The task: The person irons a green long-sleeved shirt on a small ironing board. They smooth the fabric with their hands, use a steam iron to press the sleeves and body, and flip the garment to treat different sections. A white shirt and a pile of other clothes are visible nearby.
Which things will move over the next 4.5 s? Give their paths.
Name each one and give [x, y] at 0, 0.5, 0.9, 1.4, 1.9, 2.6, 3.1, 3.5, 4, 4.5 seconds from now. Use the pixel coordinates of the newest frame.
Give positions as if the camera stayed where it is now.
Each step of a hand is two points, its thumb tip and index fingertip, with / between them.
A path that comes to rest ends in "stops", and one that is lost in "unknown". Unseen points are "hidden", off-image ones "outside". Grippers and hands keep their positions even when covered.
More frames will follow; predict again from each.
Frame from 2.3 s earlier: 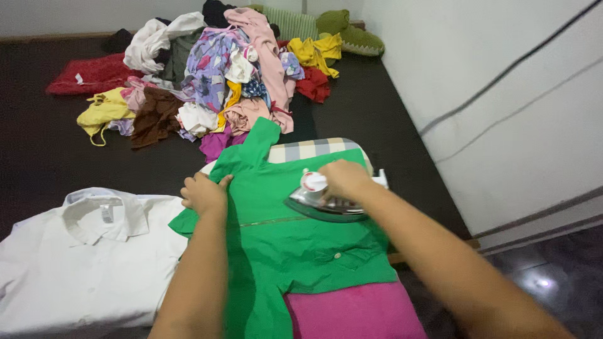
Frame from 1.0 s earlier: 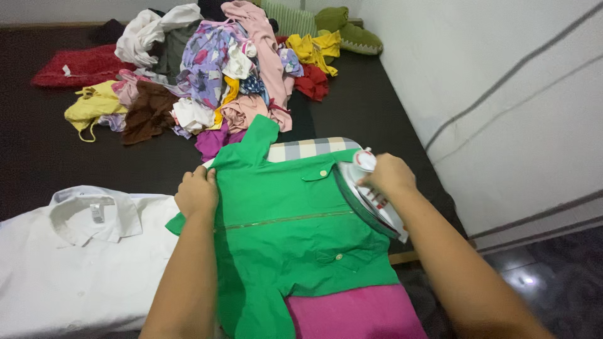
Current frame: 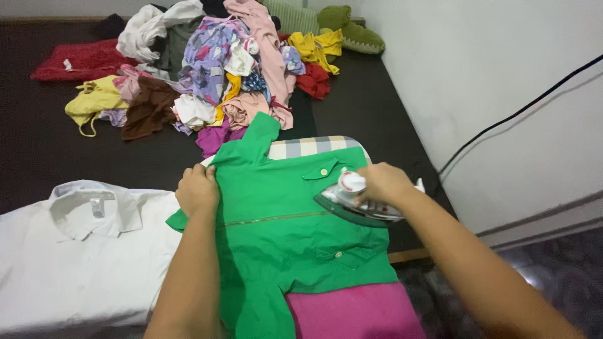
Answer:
white steam iron: [363, 201] [384, 196] [324, 180] [309, 174] [325, 176] [369, 177] [379, 185] [376, 180] [359, 198] [339, 203]
left hand: [212, 167]/[204, 174] [212, 167]/[204, 172] [213, 174]/[205, 176] [213, 172]/[205, 175] [212, 172]/[204, 176] [211, 172]/[201, 175] [213, 172]/[204, 175] [212, 173]/[204, 176] [218, 187]/[199, 184] [216, 195]/[197, 198]
right hand: [360, 207]/[361, 182] [382, 199]/[382, 179] [320, 182]/[320, 160] [303, 179]/[306, 154] [312, 174]/[321, 153] [359, 164]/[376, 155] [368, 174]/[387, 163] [369, 172]/[383, 155] [356, 202]/[356, 180] [335, 208]/[335, 184]

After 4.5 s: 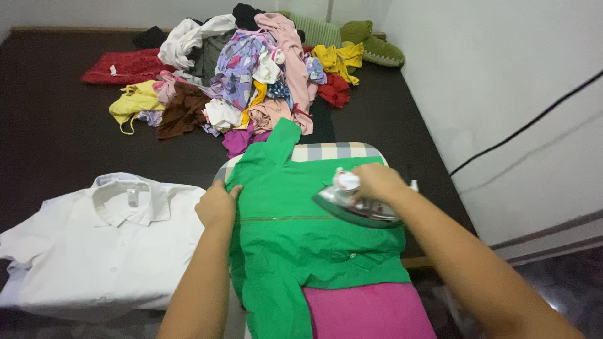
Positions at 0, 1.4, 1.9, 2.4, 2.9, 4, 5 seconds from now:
white steam iron: [359, 201] [280, 197] [279, 188] [283, 186] [294, 191] [365, 194] [409, 206]
left hand: [241, 188]/[224, 190] [226, 205]/[212, 209] [227, 209]/[212, 213] [233, 198]/[222, 181] [232, 196]/[229, 187] [295, 198]/[282, 173] [281, 187]/[264, 162]
right hand: [354, 206]/[355, 183] [279, 205]/[275, 183] [270, 192]/[274, 169] [276, 187]/[282, 168] [288, 194]/[292, 171] [359, 200]/[366, 177] [397, 194]/[415, 186]

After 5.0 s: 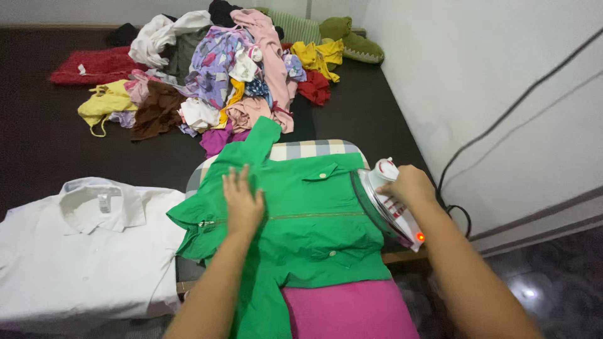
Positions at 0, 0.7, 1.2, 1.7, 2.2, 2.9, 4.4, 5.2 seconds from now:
white steam iron: [389, 204] [373, 182] [297, 186] [304, 181] [282, 189] [256, 194] [358, 201] [339, 205]
left hand: [261, 190]/[243, 164] [242, 186]/[228, 173] [235, 187]/[230, 173] [228, 174]/[218, 169] [220, 170]/[216, 172] [218, 171]/[212, 176] [290, 208]/[277, 181] [266, 216]/[257, 190]
right hand: [377, 193]/[395, 185] [363, 175]/[372, 161] [286, 186]/[295, 165] [294, 179]/[310, 162] [275, 192]/[278, 172] [248, 200]/[252, 176] [352, 205]/[355, 184] [334, 210]/[332, 183]

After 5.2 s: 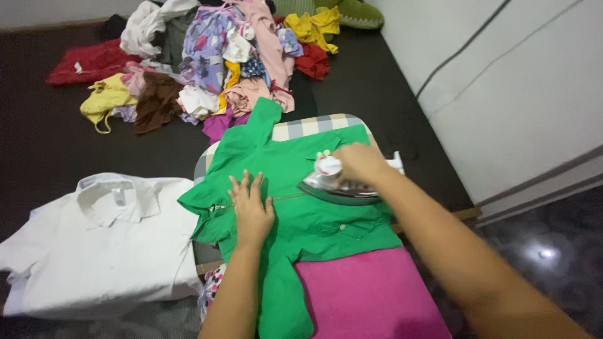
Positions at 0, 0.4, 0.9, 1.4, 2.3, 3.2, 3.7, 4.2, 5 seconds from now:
white steam iron: [343, 184] [329, 185] [285, 191] [366, 178] [377, 163] [414, 163] [416, 167] [402, 159] [402, 159]
green long-sleeved zip shirt: [289, 200] [289, 200] [289, 200] [289, 200] [289, 200] [289, 200] [289, 200] [287, 203] [288, 164]
left hand: [270, 200]/[258, 174] [267, 201]/[255, 177] [258, 200]/[243, 178] [265, 197]/[250, 178] [290, 184]/[279, 161] [282, 183]/[268, 167] [279, 182]/[267, 168] [227, 170]/[207, 153] [202, 128]/[193, 120]
right hand: [338, 189]/[335, 162] [351, 187]/[352, 165] [307, 192]/[310, 170] [373, 171]/[394, 160] [379, 151]/[390, 142] [423, 177]/[432, 161] [424, 183]/[428, 170] [366, 173]/[371, 162] [378, 121]/[373, 91]

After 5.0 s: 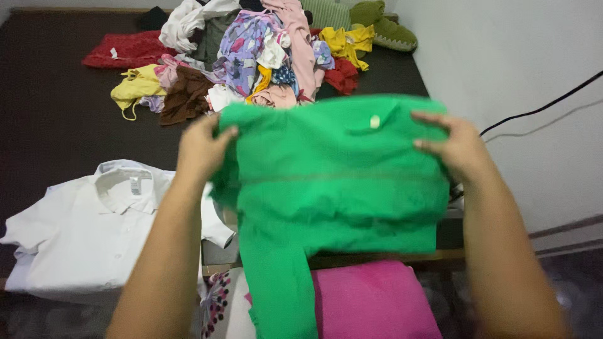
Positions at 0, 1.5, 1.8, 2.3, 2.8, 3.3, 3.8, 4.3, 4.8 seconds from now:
green long-sleeved zip shirt: [320, 180] [301, 179] [299, 177] [285, 158] [292, 181] [301, 166] [188, 56] [235, 177] [231, 180]
left hand: [236, 132]/[227, 123] [261, 213]/[256, 201] [265, 208]/[265, 185] [271, 179]/[240, 152] [240, 197]/[249, 188] [217, 135]/[236, 130] [126, 65]/[143, 31] [230, 204]/[222, 202] [241, 206]/[235, 202]
right hand: [415, 146]/[413, 115] [392, 204]/[403, 194] [382, 190]/[400, 176] [358, 105]/[375, 83] [338, 232]/[331, 209] [394, 219]/[379, 206] [363, 92]/[368, 81] [364, 172]/[388, 157] [383, 177]/[383, 170]

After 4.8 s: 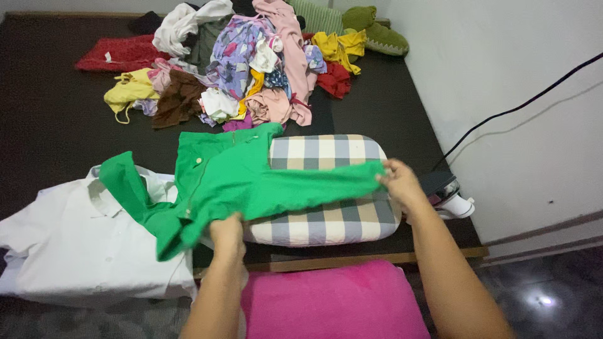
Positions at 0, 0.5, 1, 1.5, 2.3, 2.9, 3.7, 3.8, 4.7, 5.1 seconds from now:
left hand: [235, 207]/[230, 203] [292, 181]/[293, 174] [288, 171]/[280, 164] [311, 214]/[310, 207] [322, 207]/[321, 183] [315, 206]/[305, 177] [255, 217]/[267, 207] [259, 221]/[261, 212] [302, 206]/[298, 178] [292, 198]/[292, 175]
right hand: [376, 178]/[377, 171] [366, 171]/[368, 166] [370, 185]/[371, 177] [373, 177]/[379, 174] [349, 174]/[353, 174] [337, 202]/[341, 177] [339, 203]/[349, 176] [340, 203]/[349, 176] [322, 189]/[327, 162] [313, 197]/[316, 172]

